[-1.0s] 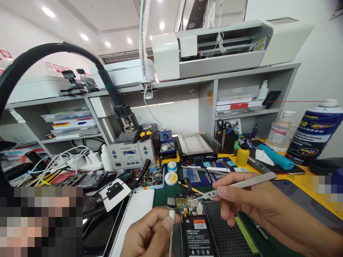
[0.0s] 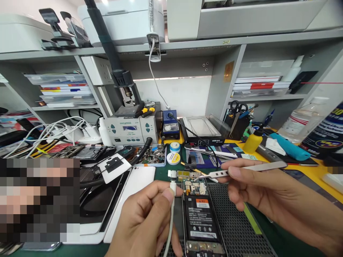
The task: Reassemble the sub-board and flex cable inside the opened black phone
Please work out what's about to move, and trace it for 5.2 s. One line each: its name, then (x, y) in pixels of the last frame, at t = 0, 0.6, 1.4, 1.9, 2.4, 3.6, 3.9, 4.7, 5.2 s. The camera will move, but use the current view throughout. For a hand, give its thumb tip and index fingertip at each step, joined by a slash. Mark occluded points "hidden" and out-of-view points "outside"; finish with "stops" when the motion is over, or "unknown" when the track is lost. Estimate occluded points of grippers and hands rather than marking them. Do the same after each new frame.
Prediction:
metal tweezers: (240, 171) (236, 170) (240, 172) (240, 172) (245, 172) (267, 184) (269, 186) (268, 216) (265, 225)
white charging cable: (172, 213) (172, 214) (173, 213) (174, 212) (173, 212) (176, 222) (181, 197) (163, 214) (164, 214)
small sub-board with flex cable: (183, 175) (183, 174) (184, 174) (184, 175) (184, 174) (193, 193) (192, 195) (192, 213) (193, 212)
left hand: (179, 184)/(185, 197) (180, 183)/(184, 193) (182, 184)/(180, 198) (178, 185)/(184, 198) (182, 184)/(181, 197) (183, 190)/(187, 215) (186, 194)/(181, 221) (184, 197)/(174, 228) (185, 196)/(176, 229)
right hand: (230, 170)/(226, 174) (226, 168)/(225, 174) (224, 168)/(223, 174) (227, 169)/(224, 176) (231, 170)/(226, 175) (238, 181)/(238, 182) (235, 198)/(235, 193) (233, 222)/(229, 215) (227, 228)/(226, 225)

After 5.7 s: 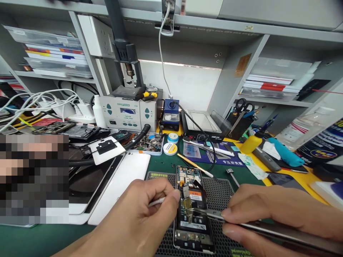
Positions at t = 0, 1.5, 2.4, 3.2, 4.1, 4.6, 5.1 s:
metal tweezers: (265, 229) (281, 202) (230, 201) (234, 204) (240, 215) (234, 210) (232, 209)
white charging cable: (157, 202) outside outside outside outside outside outside
small sub-board with flex cable: (188, 203) (172, 167) (172, 164) (174, 166) (176, 167) stops
left hand: (182, 187)/(168, 218) (168, 160)/(165, 179) (158, 162)/(160, 182) (164, 163)/(160, 184) (164, 166)/(166, 181) (165, 166)/(164, 183) (167, 166)/(164, 185)
right hand: (224, 226)/(223, 224) (226, 210)/(227, 206) (196, 201)/(197, 210) (201, 207)/(202, 217) (206, 217)/(204, 223) (201, 210)/(203, 223) (200, 211)/(200, 221)

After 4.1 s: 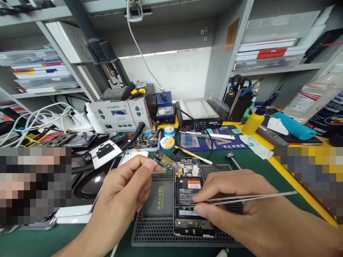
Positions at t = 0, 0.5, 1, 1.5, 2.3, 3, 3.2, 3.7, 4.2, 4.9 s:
metal tweezers: (235, 200) (229, 195) (228, 195) (229, 193) (235, 159) (238, 160) (235, 163) (234, 167) stops
white charging cable: (115, 250) (111, 255) outside outside (137, 202) (142, 202) stops
small sub-board with flex cable: (167, 161) (166, 161) (166, 160) (165, 161) (170, 165) (174, 169) (175, 170) (176, 172) stops
left hand: (153, 161)/(159, 175) (154, 160)/(155, 177) (155, 161)/(155, 179) (153, 160)/(157, 176) (156, 160)/(162, 176) (160, 166)/(158, 190) (161, 166)/(162, 186) (162, 167)/(167, 184) stops
right hand: (200, 205)/(198, 211) (195, 199)/(199, 210) (194, 199)/(197, 209) (195, 201)/(197, 206) (211, 166)/(222, 176) (213, 169)/(220, 177) (210, 170)/(213, 175) (208, 178)/(209, 176) (211, 181)/(212, 177) (209, 181)/(211, 178)

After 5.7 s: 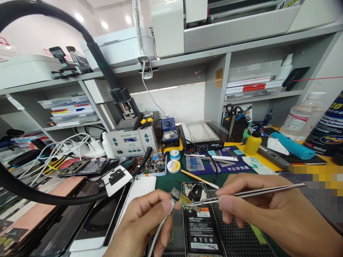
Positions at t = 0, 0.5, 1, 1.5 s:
right hand: (218, 212)/(218, 208) (220, 210)/(220, 207) (223, 212)/(226, 210) (224, 212)/(227, 213)

